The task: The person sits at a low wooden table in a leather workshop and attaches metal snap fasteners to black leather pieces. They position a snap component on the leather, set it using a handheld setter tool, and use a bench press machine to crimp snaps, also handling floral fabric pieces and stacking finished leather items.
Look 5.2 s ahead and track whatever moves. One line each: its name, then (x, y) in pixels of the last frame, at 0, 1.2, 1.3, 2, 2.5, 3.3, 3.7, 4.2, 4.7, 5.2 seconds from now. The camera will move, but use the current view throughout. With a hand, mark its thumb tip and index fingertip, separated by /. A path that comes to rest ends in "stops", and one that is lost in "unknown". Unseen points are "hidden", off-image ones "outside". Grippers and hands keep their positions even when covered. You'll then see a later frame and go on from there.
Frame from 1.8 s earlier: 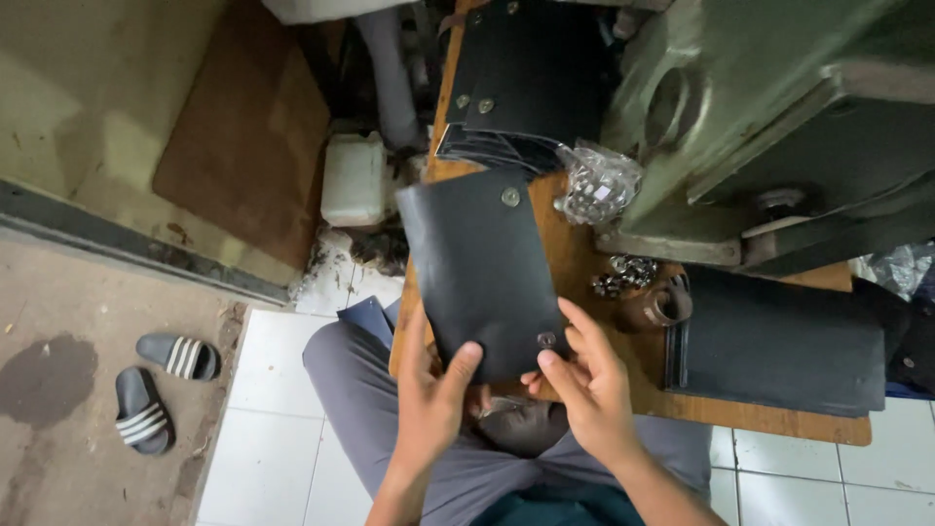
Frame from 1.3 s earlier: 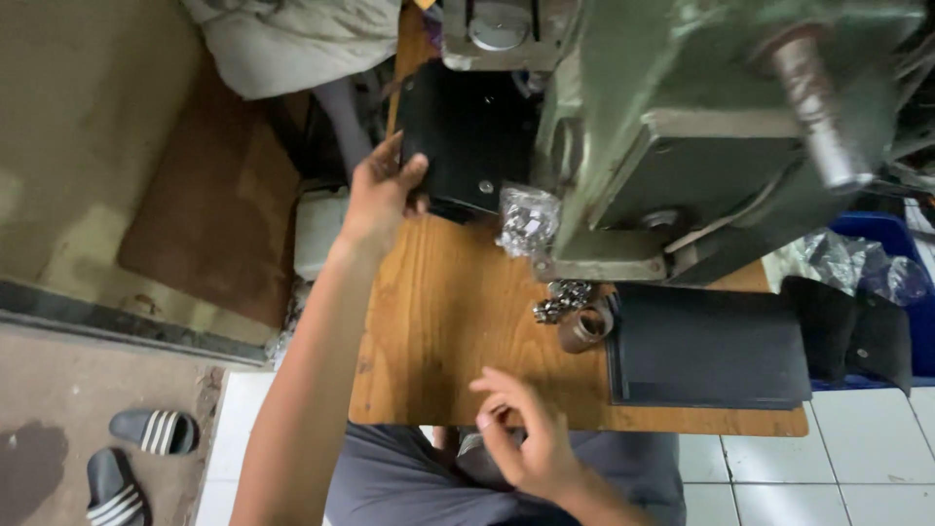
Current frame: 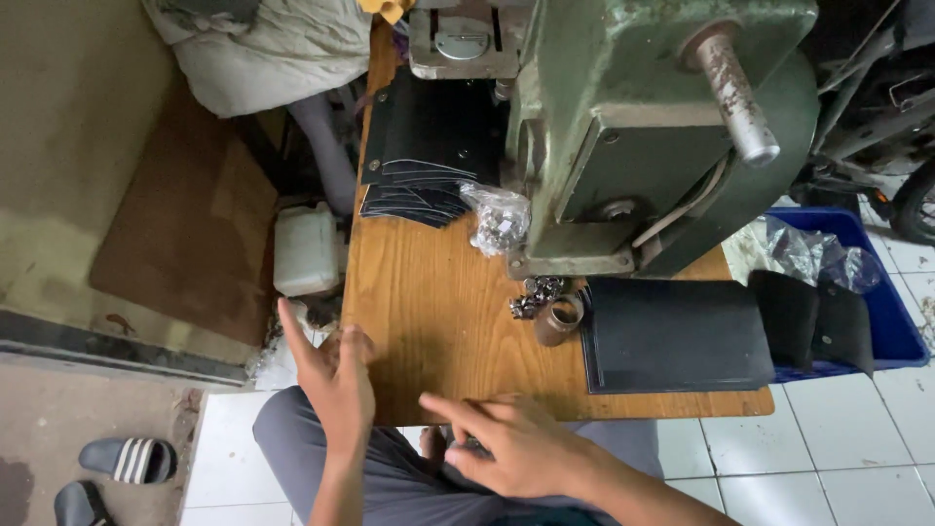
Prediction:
black leather piece: (679, 333) (679, 333) (679, 333) (679, 333) (679, 333) (693, 322) (534, 345) (443, 339) (435, 331) (433, 334)
brown cylindrical setter tool: (558, 320) (555, 328) (544, 330) (440, 231) (458, 227) stops
left hand: (352, 333)/(280, 300) (575, 345)/(557, 307) (565, 348)/(544, 307) (464, 243)/(436, 209) (536, 316)/(536, 305) (629, 365)/(615, 323) (450, 391)/(426, 362) (365, 396)/(352, 375) (423, 375)/(414, 352) (508, 329)/(496, 298)
right hand: (457, 448)/(425, 399) (617, 394)/(614, 352) (624, 392)/(620, 351) (674, 372)/(677, 346) (792, 363)/(802, 329) (795, 367)/(803, 331) (627, 376)/(648, 332) (570, 310)/(565, 274) (531, 313)/(527, 294) (541, 304)/(541, 296)

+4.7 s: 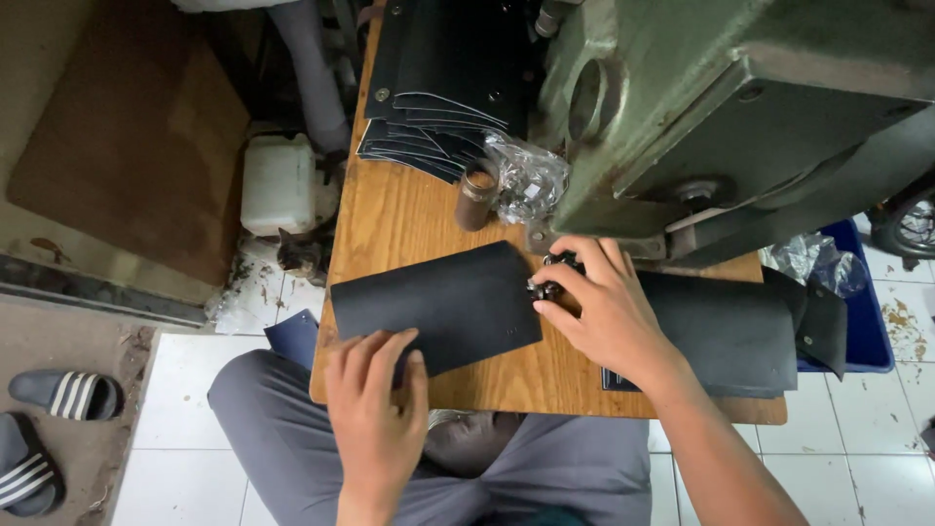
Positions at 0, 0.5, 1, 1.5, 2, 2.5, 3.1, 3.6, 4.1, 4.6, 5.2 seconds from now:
small metal snap fastener: hidden hidden (533, 286) (476, 329) (460, 393) (423, 378) (478, 418) (490, 402) (458, 362) (432, 376) (424, 386)
small metal snap fastener: hidden hidden hidden hidden (471, 393) (514, 353) (558, 312) stops
left hand: (416, 360)/(410, 333) (519, 321)/(513, 284) (528, 296)/(525, 280) (482, 343)/(470, 325) (462, 403)/(455, 395) (414, 385)/(421, 374) (481, 421)/(470, 420) (460, 426)/(448, 373) (366, 363)/(338, 335) (378, 394)/(375, 349) (362, 399)/(386, 365)
right hand: (540, 305)/(540, 283) (556, 297)/(558, 289) (556, 283)/(548, 268) (551, 294)/(551, 268) (478, 402)/(472, 393) (515, 391)/(514, 383) (488, 439)/(476, 396) (498, 420)/(490, 390) (467, 376)/(455, 358) (443, 394)/(433, 367) (434, 397)/(426, 384)

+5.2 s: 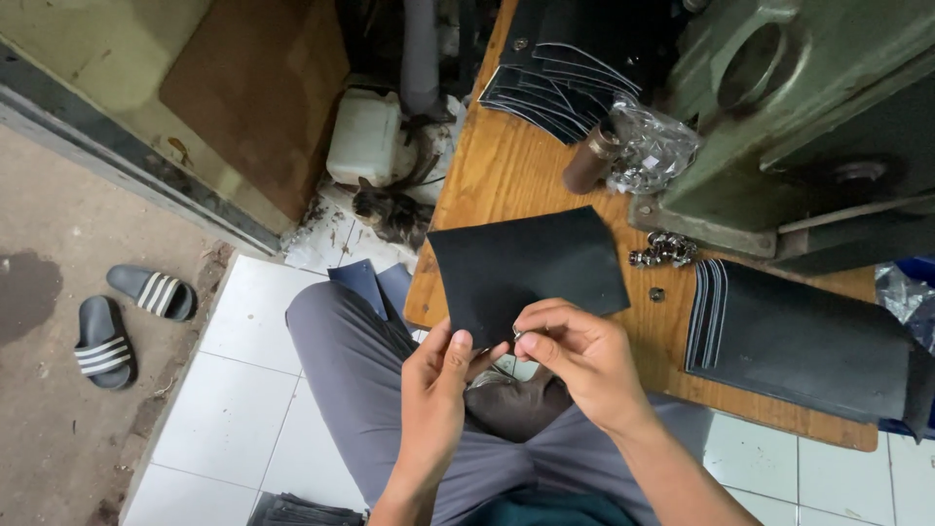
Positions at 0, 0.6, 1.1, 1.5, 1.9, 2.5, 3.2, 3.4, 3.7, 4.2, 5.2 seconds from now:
black leather piece: (529, 272) (538, 269) (536, 272) (541, 271) (525, 266) (501, 278) (492, 279) (490, 282) (466, 290) (448, 298) (433, 315)
small metal snap fastener: (519, 336) (493, 344) (491, 350) (486, 347) (471, 340) (447, 330) (436, 331) (432, 331) (410, 343) (378, 347) (377, 396)
small metal snap fastener: (656, 294) (656, 294) (656, 294) (656, 294) (656, 294) (659, 292) (650, 292) (652, 294) (601, 311) (560, 324) (575, 338)
left hand: (463, 334)/(483, 310) (477, 351)/(485, 322) (478, 356)/(485, 328) (479, 357)/(481, 335) (492, 354)/(480, 321) (450, 335)/(447, 333) (438, 336)/(441, 332) (433, 336)/(438, 328) (394, 340)/(404, 314) (489, 328)/(497, 324) (500, 358)/(491, 329)
right hand: (527, 348)/(521, 334) (500, 352)/(501, 339) (502, 352)/(497, 347) (500, 343)/(521, 337) (486, 336)/(517, 335) (658, 300)/(666, 286) (655, 299)/(659, 293) (654, 298)/(659, 290) (608, 321)/(601, 309) (567, 335)/(562, 323) (585, 351)/(580, 336)

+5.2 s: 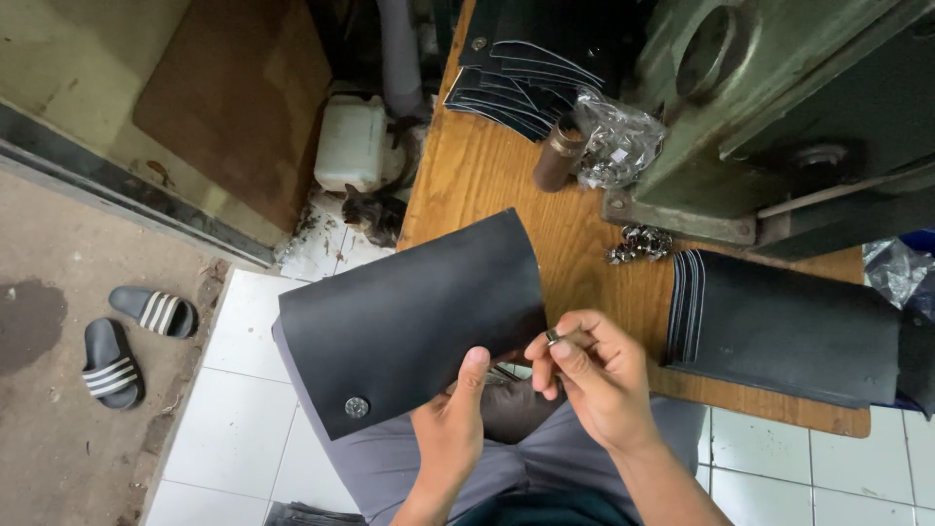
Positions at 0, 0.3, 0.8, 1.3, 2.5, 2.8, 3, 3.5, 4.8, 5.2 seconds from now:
black leather piece: (412, 321) (410, 328) (416, 340) (419, 368) (410, 369) (410, 370) (409, 371) (425, 372) (550, 303) (482, 310)
small metal snap fastener: (356, 408) (365, 423) (380, 436) (391, 460) (387, 463) (387, 462) (384, 468) hidden (483, 389) hidden
small metal snap fastener: (552, 336) (542, 335) (534, 338) (538, 337) (527, 336) (527, 340) (528, 340) (529, 330) (625, 279) hidden
left hand: (478, 361)/(469, 331) (486, 366)/(481, 345) (498, 371)/(506, 354) (502, 379)/(511, 359) (492, 379)/(494, 363) (493, 381)/(492, 361) (496, 384)/(492, 360) (503, 385)/(505, 364) (457, 400)/(443, 373) (417, 352)/(414, 343)
right hand: (561, 349)/(556, 334) (554, 347)/(546, 333) (548, 348)/(525, 338) (547, 351)/(525, 349) (533, 350)/(523, 330) (535, 350)/(533, 336) (530, 346)/(493, 326) (538, 340)/(534, 351) (640, 274)/(620, 193) (588, 189)/(546, 184)

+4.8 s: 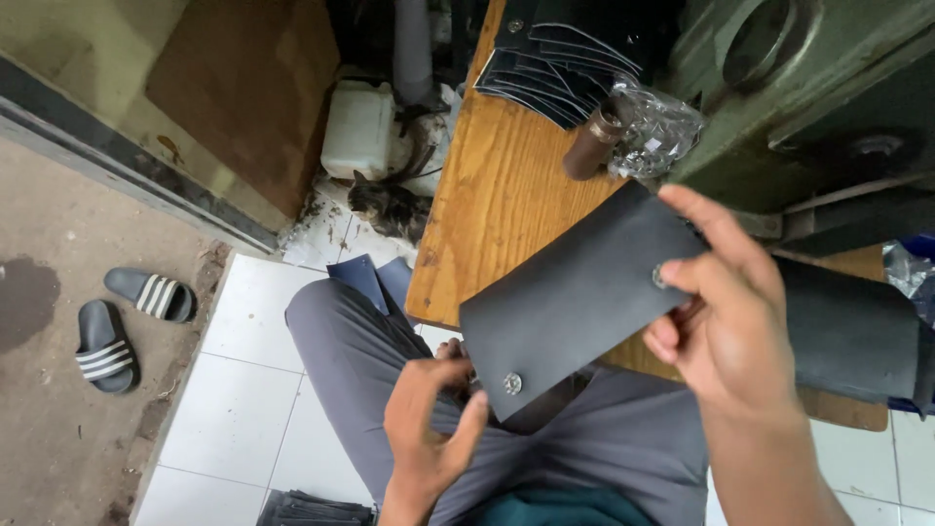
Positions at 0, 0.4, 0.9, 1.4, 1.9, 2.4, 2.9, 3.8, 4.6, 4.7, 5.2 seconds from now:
black leather piece: (581, 300) (510, 306) (503, 263) (483, 280) (491, 267) (497, 263) (501, 268) (525, 272) stops
brown cylindrical setter tool: (595, 145) (595, 145) (577, 139) (499, 226) (436, 233) (422, 238) (477, 235) (418, 253) (438, 244) (453, 228) (473, 229)
left hand: (481, 395)/(468, 368) (443, 347)/(439, 338) (433, 284)/(420, 277) (453, 290)/(425, 258) (453, 281)/(421, 248) (451, 277)/(425, 251) (452, 283)/(423, 248) (470, 298)/(407, 244) (473, 291)/(408, 243) (474, 290)/(408, 241) (476, 299)/(414, 247)
right hand: (676, 272)/(655, 192) (626, 186)/(581, 181) (555, 130)/(578, 96) (491, 222)/(502, 187) (419, 238)/(417, 235) (416, 254)/(415, 256) (466, 244)/(469, 228) (402, 264)/(401, 259) (419, 242)/(419, 241) (433, 233)/(435, 226) (448, 228)/(456, 226)

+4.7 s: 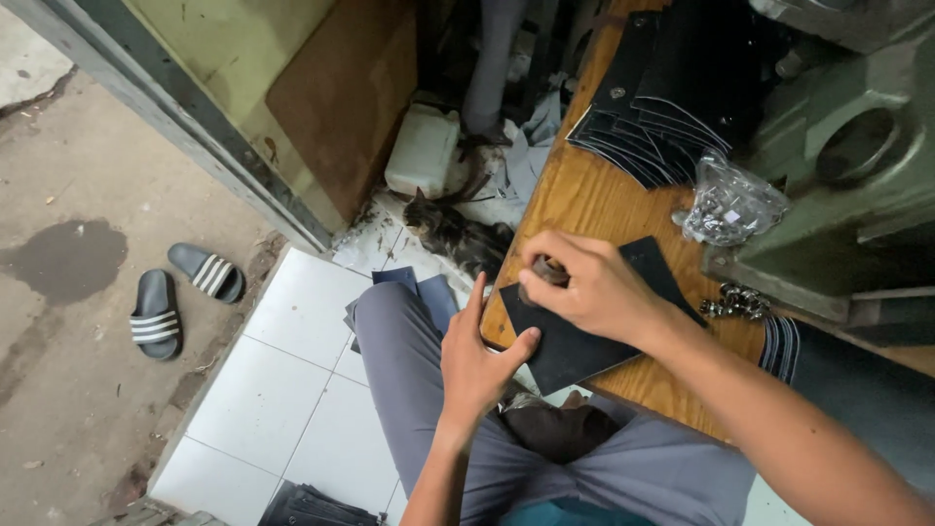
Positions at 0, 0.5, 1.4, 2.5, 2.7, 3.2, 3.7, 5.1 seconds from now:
black leather piece: (599, 317) (600, 322) (557, 330) (536, 330) stops
brown cylindrical setter tool: (545, 275) (566, 279) (693, 301) (667, 310) (679, 294) (602, 292) (634, 289) (662, 301)
left hand: (541, 332)/(479, 271) (541, 341)/(485, 278) (602, 359)/(581, 286) (577, 357)/(575, 290) (579, 358)/(574, 292) (578, 363)/(557, 276) (573, 361)/(552, 277) (602, 306)/(591, 244)
right hand: (522, 274)/(525, 269) (538, 273)/(547, 273) (692, 287)/(730, 270) (665, 286)/(691, 280) (706, 264)/(718, 261) (576, 281)/(593, 263) (620, 267)/(627, 259) (655, 279)/(661, 275)

